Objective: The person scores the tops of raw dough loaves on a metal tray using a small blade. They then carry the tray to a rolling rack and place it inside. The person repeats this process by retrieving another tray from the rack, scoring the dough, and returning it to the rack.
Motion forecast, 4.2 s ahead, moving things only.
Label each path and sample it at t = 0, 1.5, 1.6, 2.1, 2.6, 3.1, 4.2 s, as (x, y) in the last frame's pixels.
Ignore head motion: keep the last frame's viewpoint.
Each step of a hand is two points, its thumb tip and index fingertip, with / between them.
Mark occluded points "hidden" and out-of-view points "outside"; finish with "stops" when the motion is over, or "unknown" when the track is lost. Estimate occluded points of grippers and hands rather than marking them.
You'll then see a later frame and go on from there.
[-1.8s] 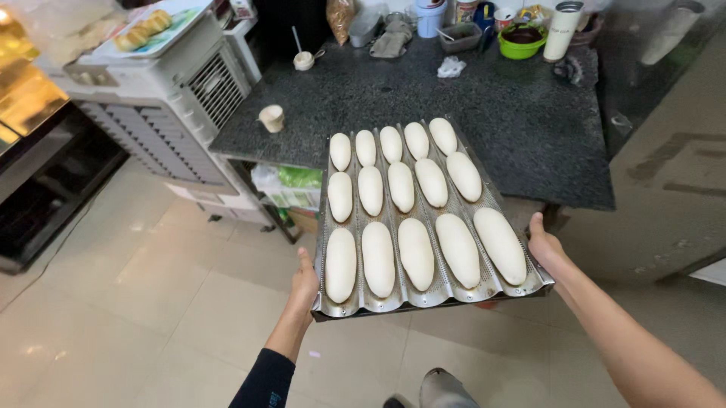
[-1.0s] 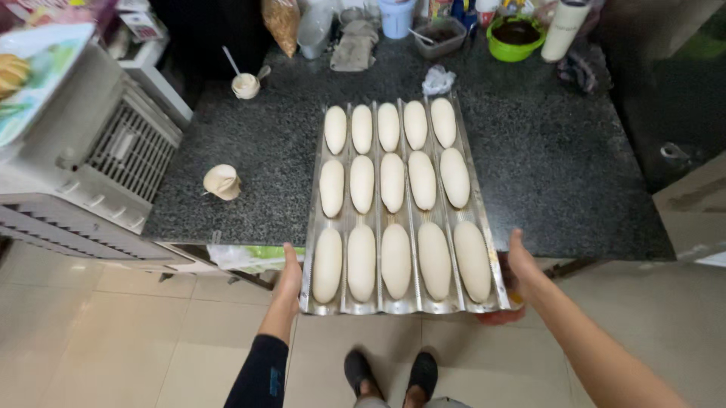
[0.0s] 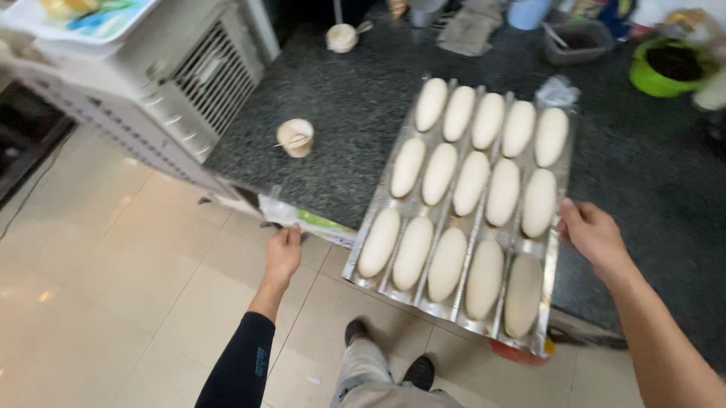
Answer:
perforated metal tray of dough loaves: (467, 195) (406, 162) stops
small razor blade: (276, 193) (366, 166) (373, 165) (399, 150) (365, 115) (351, 73) (346, 58)
left hand: (296, 226)/(298, 239) (354, 168)/(352, 175) (362, 166)/(360, 172) (391, 152)/(388, 159) (363, 107)/(362, 112) (350, 69)/(345, 75) (355, 62)/(354, 63)
right hand: (563, 200)/(558, 220) (371, 163)/(372, 166) (376, 160)/(379, 164) (406, 143)/(406, 148) (438, 106)/(434, 114) (435, 80)/(430, 91) (438, 71)/(432, 82)

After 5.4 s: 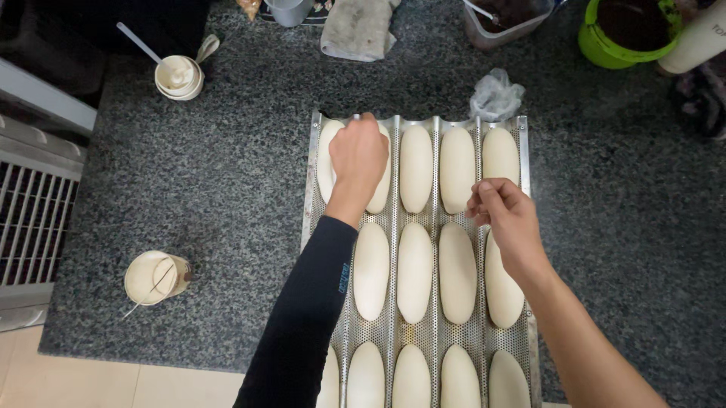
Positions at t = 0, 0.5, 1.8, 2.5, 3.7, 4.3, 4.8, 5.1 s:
small razor blade: (357, 117) (391, 196) (426, 207) (460, 108) (510, 107) (509, 201) (474, 260) (411, 281)
left hand: (374, 133)/(370, 133) (401, 212)/(393, 213) (431, 219)/(424, 221) (475, 126)/(470, 126) (524, 127)/(516, 128) (510, 217)/(501, 221) (468, 274)/(463, 282) (405, 291)/(401, 294)
right hand: (484, 185)/(474, 193) (575, 160)/(579, 151) (535, 192)/(528, 177) (540, 194)/(535, 176) (538, 193)/(531, 177) (521, 193)/(518, 175) (506, 240)/(484, 231) (420, 277)/(412, 273)

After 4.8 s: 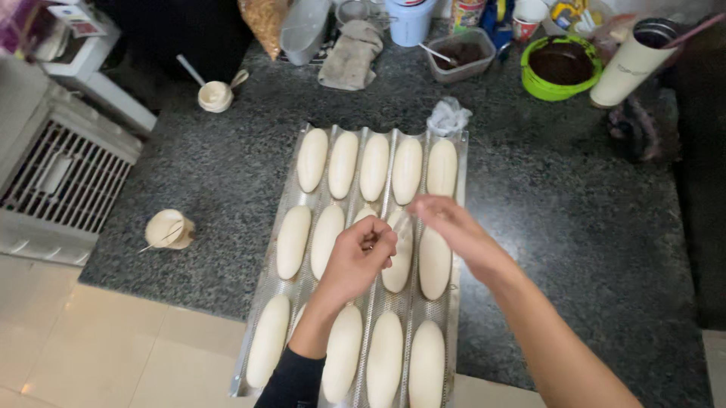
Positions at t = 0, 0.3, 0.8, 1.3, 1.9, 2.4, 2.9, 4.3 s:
small razor blade: (398, 226) (346, 242) (268, 254) (236, 223) (239, 212) (232, 295) (246, 221) (266, 221)
left hand: (393, 237)/(391, 245) (339, 248)/(338, 254) (256, 264)/(258, 269) (234, 233)/(230, 233) (242, 227)/(237, 225) (244, 304)/(238, 301) (252, 237)/(245, 234) (271, 236)/(268, 236)
right hand: (422, 208)/(412, 207) (352, 237)/(349, 238) (279, 251)/(284, 250) (302, 228)/(304, 237) (308, 232)/(310, 241) (310, 227)/(310, 236) (317, 233)/(314, 242) (338, 242)/(334, 250)

